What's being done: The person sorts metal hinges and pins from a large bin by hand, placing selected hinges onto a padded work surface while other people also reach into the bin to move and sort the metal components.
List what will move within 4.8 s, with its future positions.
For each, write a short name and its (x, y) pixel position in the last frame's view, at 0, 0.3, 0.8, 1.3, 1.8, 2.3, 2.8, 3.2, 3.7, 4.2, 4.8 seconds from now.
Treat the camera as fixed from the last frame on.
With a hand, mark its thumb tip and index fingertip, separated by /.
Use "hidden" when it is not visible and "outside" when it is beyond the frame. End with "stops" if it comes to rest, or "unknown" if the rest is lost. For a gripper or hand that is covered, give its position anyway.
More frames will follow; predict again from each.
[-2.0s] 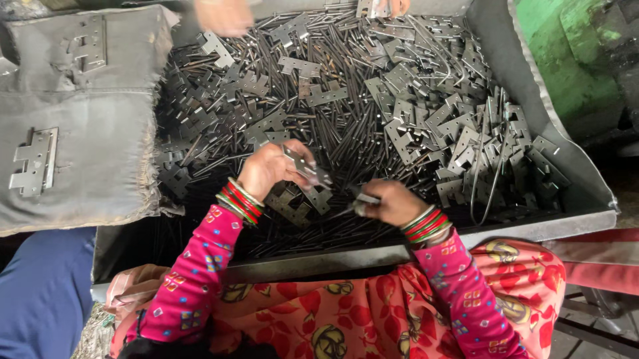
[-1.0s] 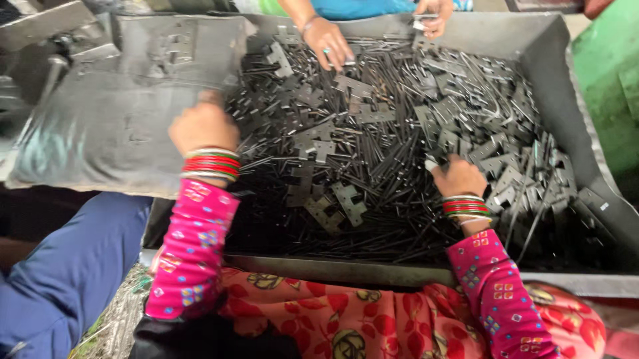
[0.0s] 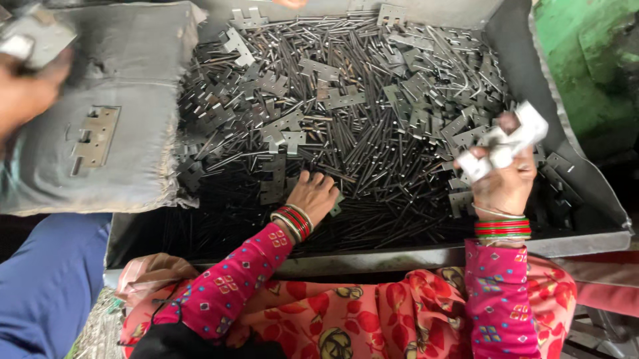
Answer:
notched steel hinge leaf: (332, 200) (345, 188) (322, 159) (356, 185) (241, 165) (103, 141) stops
notched steel hinge leaf: (502, 143) (389, 188) (457, 163) (366, 193) (251, 172) (84, 141) stops
steel hinge pin: hidden hidden (413, 171) (313, 168) (203, 164) (81, 160) (81, 160) (81, 160) (81, 160) (81, 160) hidden
notched steel hinge leaf: (307, 209) (307, 209) (307, 209) (307, 209) (307, 209) (317, 202) (329, 195) (317, 164) (333, 162) (197, 102) (66, 146)
notched steel hinge leaf: hidden hidden hidden hidden hidden (449, 143) (405, 165) (358, 190) (396, 182) (261, 168) (49, 146)
left hand: (328, 198)/(328, 194) (335, 189)/(331, 185) (317, 153)/(321, 155) (351, 203)/(347, 177) (100, 119)/(98, 116) (309, 198)/(314, 194) (325, 208)/(324, 192) (304, 157)/(303, 141) (333, 181)/(330, 160) (207, 132)/(202, 126) (249, 123)/(239, 118)
right hand: (497, 150)/(505, 126) (390, 195)/(392, 183) (440, 160)/(436, 155) (370, 183)/(359, 178) (456, 156)/(463, 146) (486, 138)/(491, 133) (395, 175)/(390, 169) (368, 195)/(358, 187) (392, 163)/(377, 163) (439, 168)/(459, 154) (443, 152)/(453, 148)

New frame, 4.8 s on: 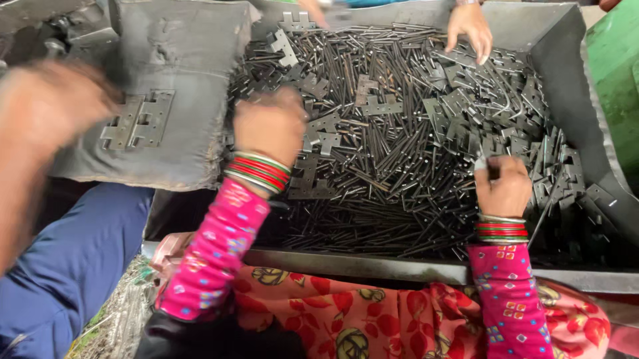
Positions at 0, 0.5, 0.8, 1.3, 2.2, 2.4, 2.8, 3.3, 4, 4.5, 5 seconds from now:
notched steel hinge leaf: (312, 185) (338, 181) (356, 178) (345, 161) (197, 94) (185, 94) (176, 119) stops
notched steel hinge leaf: hidden (518, 181) (398, 195) (454, 177) (283, 142) (243, 134) (160, 117) stops
notched steel hinge leaf: hidden hidden hidden hidden hidden hidden hidden (342, 163) (346, 154) (363, 155) (370, 165)
notched steel hinge leaf: hidden hidden hidden hidden hidden hidden (490, 161) (384, 179) (385, 170) (445, 182) (370, 169)
left hand: (292, 121)/(284, 115) (330, 185)/(328, 187) (348, 167)/(340, 166) (344, 153)/(347, 150) (191, 104)/(188, 102) (189, 101)/(175, 87) (326, 174)/(314, 176) (330, 166)/(321, 168) (339, 154)/(339, 144) (360, 154)/(360, 146) (357, 182)/(356, 160)
right hand: (480, 168)/(491, 165) (549, 159)/(490, 157) (407, 202)/(399, 191) (430, 179)/(434, 169) (468, 164)/(488, 143) (474, 163)/(482, 146) (482, 153)/(472, 144) (391, 184)/(388, 173) (394, 174)/(386, 162) (439, 163)/(432, 160) (444, 149)/(471, 140)

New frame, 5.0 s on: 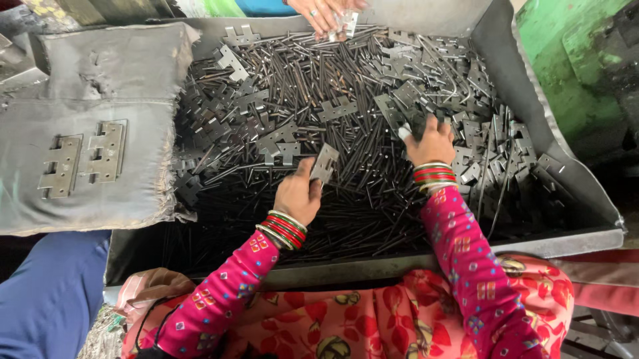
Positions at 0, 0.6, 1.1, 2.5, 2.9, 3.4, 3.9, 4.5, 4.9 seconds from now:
notched steel hinge leaf: (324, 165) (318, 161) hidden (59, 163) stops
notched steel hinge leaf: (318, 170) (306, 167) hidden (52, 169) stops
notched steel hinge leaf: hidden hidden hidden (322, 170) (318, 166) (315, 168) (216, 164) (53, 157) (53, 157)
notched steel hinge leaf: hidden hidden hidden (440, 159) (392, 170) (331, 169) (215, 166) (47, 161) (47, 161)
notched steel hinge leaf: hidden hidden hidden hidden hidden hidden hidden (469, 136) (330, 151)
left hand: (318, 182)/(314, 160) (301, 180)/(302, 161) (105, 131)/(103, 128) (294, 161)/(294, 159) (306, 146)/(310, 138) (318, 172)/(323, 155) (103, 136)/(99, 130) (294, 174)/(285, 167) (292, 172)/(277, 166)
right hand: (400, 137)/(424, 124) (440, 119)/(428, 123) (392, 150)/(404, 145) (444, 136)/(434, 136) (378, 158)/(368, 154) (383, 136)/(392, 120) (410, 123)/(416, 119) (509, 115)/(468, 115) (334, 156)/(337, 144)

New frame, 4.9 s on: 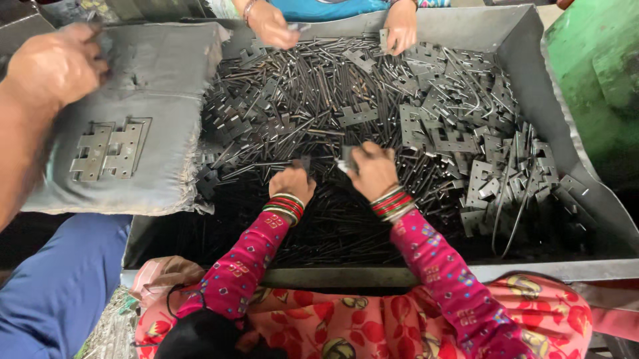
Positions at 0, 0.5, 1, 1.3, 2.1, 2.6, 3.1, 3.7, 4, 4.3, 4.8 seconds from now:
notched steel hinge leaf: (302, 164) (299, 144) (341, 160) (316, 145) (180, 114) (170, 111) (166, 126) stops
notched steel hinge leaf: (349, 160) (414, 155) (350, 167) (312, 150) hidden hidden (150, 124) stops
notched steel hinge leaf: hidden hidden hidden hidden hidden hidden hidden (246, 134) (303, 140) (310, 142) (346, 164)
notched steel hinge leaf: hidden hidden hidden hidden (420, 122) (457, 129) (430, 135) (334, 185) (377, 157) (404, 167) (339, 170)
left hand: (310, 178)/(295, 171) (296, 139)/(298, 138) (335, 178)/(333, 162) (308, 159)/(306, 142) (192, 131)/(171, 115) (186, 131)/(173, 125) (235, 163)/(235, 164) (255, 146)/(241, 137) (296, 139)/(288, 129) (307, 132)/(312, 132) (340, 174)/(341, 157)
right hand: (353, 166)/(357, 154) (408, 138)/(404, 137) (360, 162)/(364, 155) (404, 152)/(411, 133) (450, 131)/(450, 122) (466, 125)/(458, 121) (422, 137)/(431, 127) (346, 192)/(344, 180) (363, 171)/(368, 164) (411, 143)/(400, 145) (376, 163)/(380, 153)

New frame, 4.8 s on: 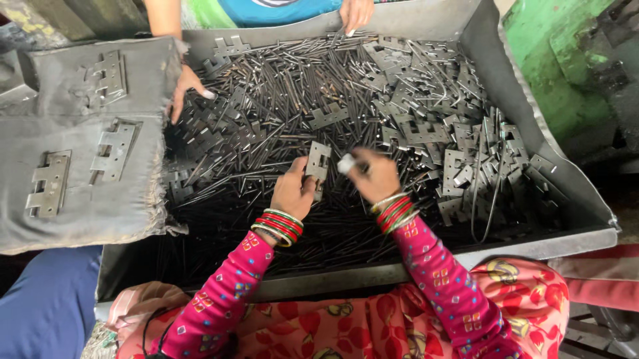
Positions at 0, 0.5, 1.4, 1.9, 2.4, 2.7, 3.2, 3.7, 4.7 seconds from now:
U-shaped metal rod: (486, 177) (486, 177) (486, 177) (529, 154) (631, 141) (512, 134) (476, 147) (454, 155) (500, 171)
notched steel hinge leaf: (318, 168) (315, 155) (111, 159) hidden hidden hidden hidden hidden hidden
notched steel hinge leaf: (312, 175) (309, 161) (91, 161) hidden hidden hidden hidden hidden hidden
left hand: (313, 177)/(313, 160) (302, 176)/(301, 156) (218, 139)/(195, 126) (310, 177)/(303, 162) (394, 200)/(401, 203) (403, 171)/(410, 163) (451, 137)/(461, 114) (354, 171)/(382, 151) (383, 199)/(403, 174)
right hand: (350, 163)/(353, 152) (385, 145)/(392, 135) (464, 205)/(484, 201) (469, 192)/(481, 195) (453, 198)/(442, 196) (436, 202)/(436, 194) (428, 209)/(441, 204) (432, 208)/(444, 207) (448, 208)/(454, 212)

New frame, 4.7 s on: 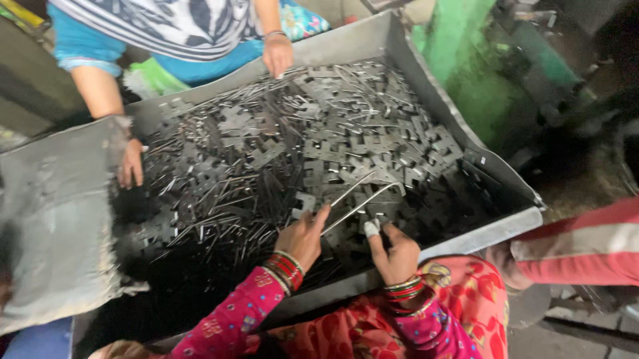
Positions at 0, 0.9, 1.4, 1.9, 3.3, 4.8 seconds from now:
U-shaped metal rod: (349, 201) (211, 236) hidden hidden hidden (366, 172)
left hand: (316, 231)/(328, 204) (136, 336)/(140, 325) (129, 330)/(122, 329) (109, 328)/(103, 328) (122, 320)/(117, 316) (184, 260)/(184, 245)
right hand: (369, 228)/(378, 230) (245, 259)/(238, 234) (161, 215)/(169, 210) (186, 234)/(173, 220) (252, 254)/(222, 237) (373, 215)/(386, 195)

